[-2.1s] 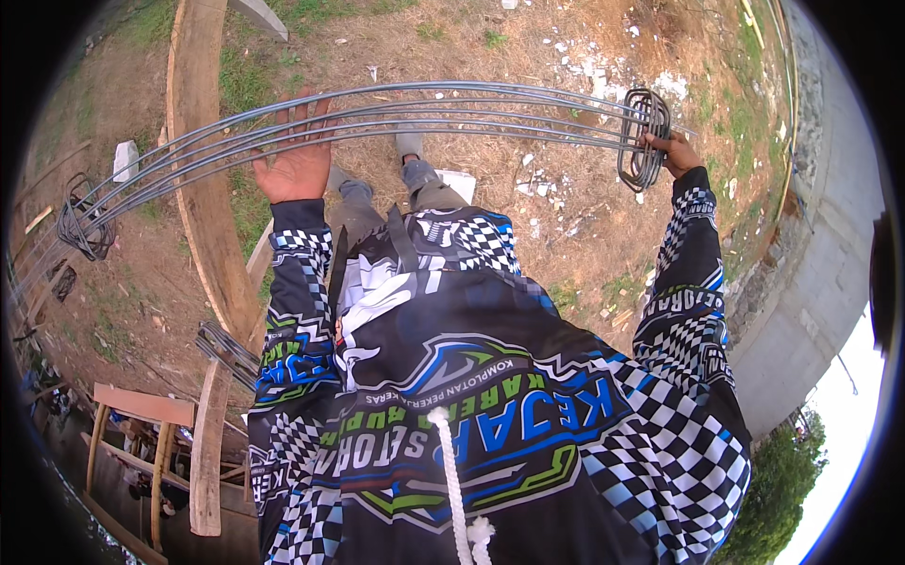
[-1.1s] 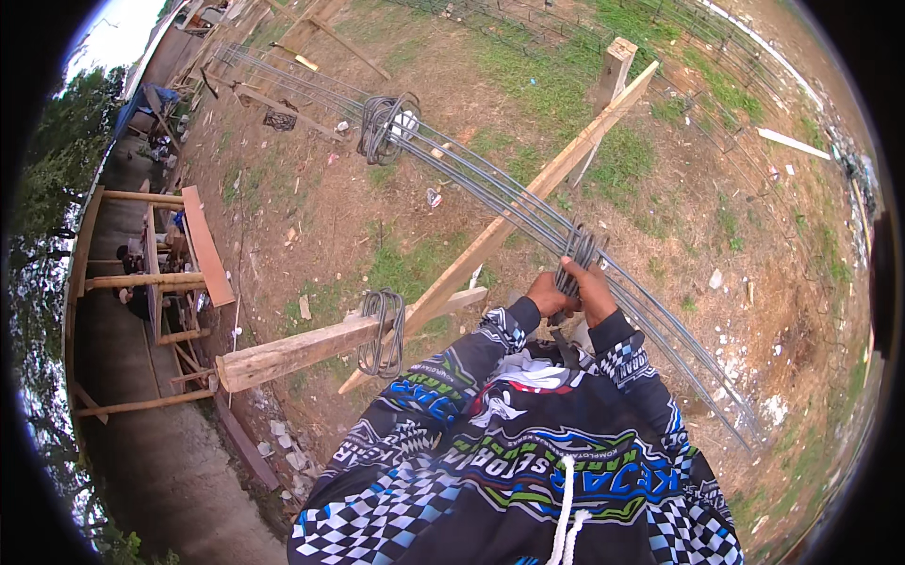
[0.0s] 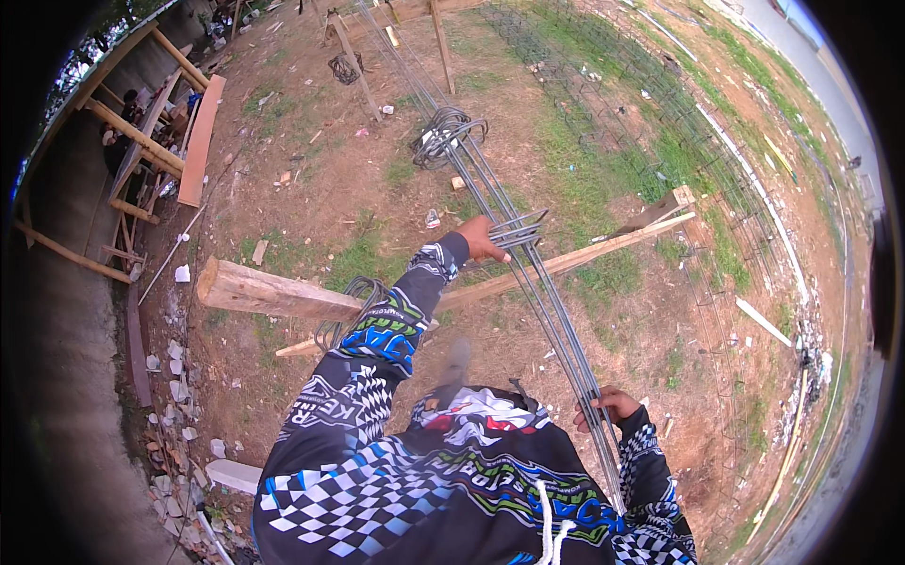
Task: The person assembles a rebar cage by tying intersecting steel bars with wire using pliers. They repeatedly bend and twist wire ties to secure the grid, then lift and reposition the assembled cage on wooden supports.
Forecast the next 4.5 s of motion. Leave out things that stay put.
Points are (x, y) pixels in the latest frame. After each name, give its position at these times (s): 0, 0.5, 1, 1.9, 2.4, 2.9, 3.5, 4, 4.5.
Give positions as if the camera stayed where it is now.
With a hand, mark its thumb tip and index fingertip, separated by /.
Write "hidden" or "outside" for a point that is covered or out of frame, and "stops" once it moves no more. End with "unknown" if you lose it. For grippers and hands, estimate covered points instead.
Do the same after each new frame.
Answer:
bundle of long steel rebars: (488, 198) (487, 199) (422, 92) stops
bunch of steel stirrups: (518, 232) (509, 255) stops
large bunch of steel stirrups: (448, 137) (448, 137) (448, 137) (448, 137) (448, 137) (451, 147) (433, 133) (434, 120) (445, 146)
left hand: (509, 259)/(492, 241) (445, 344)/(436, 328) (338, 424)/(336, 422) (235, 305)/(240, 305) (278, 249)/(281, 250) (404, 162)/(418, 149) (426, 172)/(432, 178) (422, 159)/(427, 166) (426, 179)/(435, 177)
right hand: (595, 402)/(580, 407) (570, 379)/(568, 381) (399, 393)/(403, 389) (303, 324)/(319, 332) (335, 277)/(346, 289) (457, 174)/(469, 186) (450, 168)/(443, 182) (446, 159)/(445, 169) (440, 192)/(442, 192)

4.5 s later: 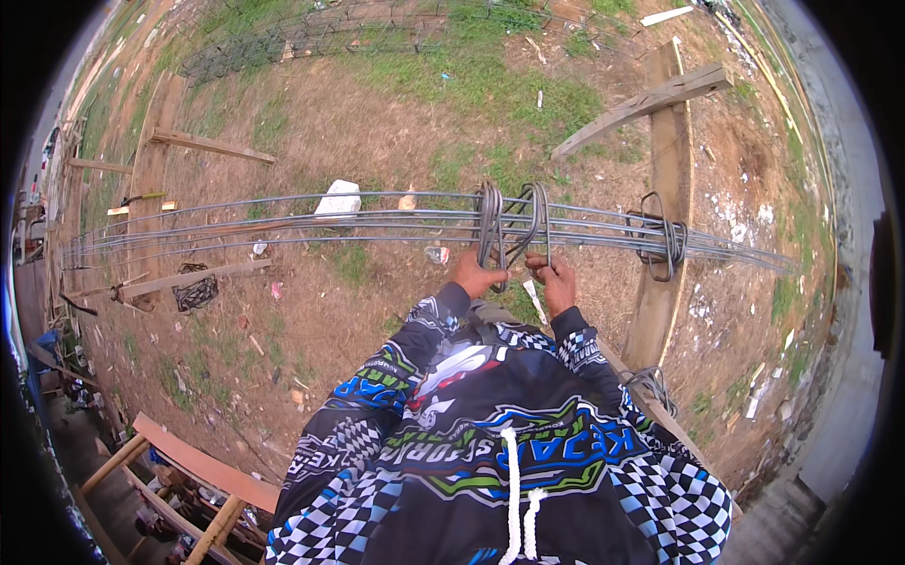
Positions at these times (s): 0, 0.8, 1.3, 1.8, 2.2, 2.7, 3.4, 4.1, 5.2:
bundle of long steel rebars: (382, 216) (382, 216) (382, 216) (382, 216) (382, 216) (382, 216) (382, 216) (382, 216) (440, 219)
large bunch of steel stirrups: (509, 233) (510, 240) (517, 241) (512, 236) (517, 239) (516, 236) (519, 242) (518, 242) (517, 251)
left hand: (507, 272)/(500, 257) (513, 263)/(507, 257) (517, 263)/(515, 255) (513, 262)/(511, 256) (522, 257)/(518, 251) (514, 259)/(521, 253) (506, 256)/(518, 251) (495, 231)/(514, 236) (496, 235)/(515, 249)
right hand: (536, 264)/(528, 259) (528, 253)/(521, 260) (530, 258)/(532, 258) (635, 257)/(654, 249) (618, 269)/(624, 264) (534, 286)/(536, 277) (644, 240)/(647, 249) (663, 240)/(674, 242) (670, 246)/(660, 245)

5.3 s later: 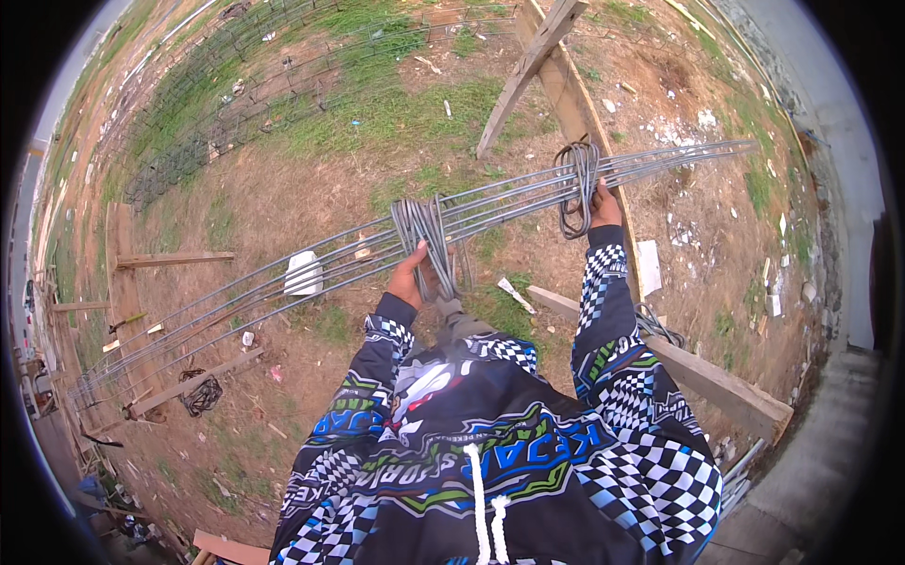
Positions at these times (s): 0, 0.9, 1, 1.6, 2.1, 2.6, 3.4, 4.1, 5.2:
bundle of long steel rebars: (361, 250) (260, 300) (257, 302) (355, 251) (355, 248) (319, 263) stops
bunch of steel stirrups: (575, 188) (597, 190) (594, 193) (588, 198) stops
left hand: (419, 241)/(444, 246) (448, 247)/(458, 252) (448, 247)/(459, 251) (410, 247)/(439, 249) (409, 252)/(427, 256) (415, 258)/(431, 261) (420, 262)/(427, 277) (466, 259)/(436, 247) (419, 270)/(414, 266)
right hand: (602, 180)/(594, 182) (621, 196)/(608, 195) (620, 198)/(607, 195) (613, 208)/(599, 210) (605, 208)/(590, 211) (614, 220)/(598, 227) (432, 249)/(457, 245) (461, 231)/(463, 229) (452, 292)/(453, 286)

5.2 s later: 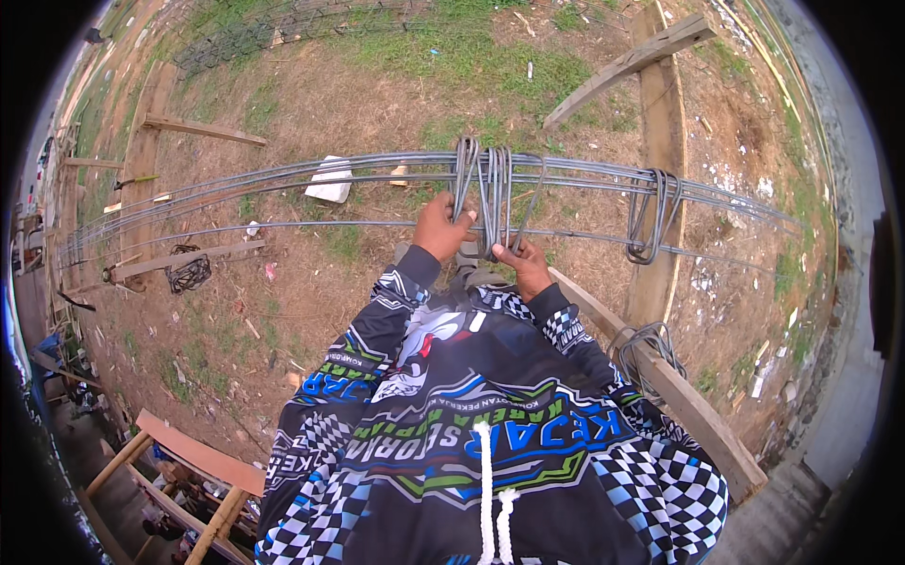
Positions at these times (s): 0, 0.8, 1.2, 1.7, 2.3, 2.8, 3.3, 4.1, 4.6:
large bunch of steel stirrups: (492, 199) (495, 199) (501, 195) (501, 182) (501, 182) (501, 182) (501, 182) (501, 182) hidden
small bunch of steel stirrups: (464, 179) (461, 176) (459, 172) (459, 174) (453, 183) (384, 184) (248, 196) (191, 210) (137, 228)
left hand: (471, 214)/(466, 208) (463, 206)/(462, 204) (460, 199)/(461, 204) (448, 181)/(442, 199) (411, 200)/(414, 210) (381, 205)/(381, 201) (246, 217)/(246, 209) (180, 266)/(181, 258) (131, 257)/(132, 254)
right hand: (494, 248)/(496, 243) (513, 242)/(498, 247) (521, 227)/(511, 236) (521, 217)/(537, 216) (442, 204)/(454, 208) (380, 194)/(389, 203) (246, 207)/(252, 214) (185, 211)/(189, 216) (143, 229)/(155, 224)

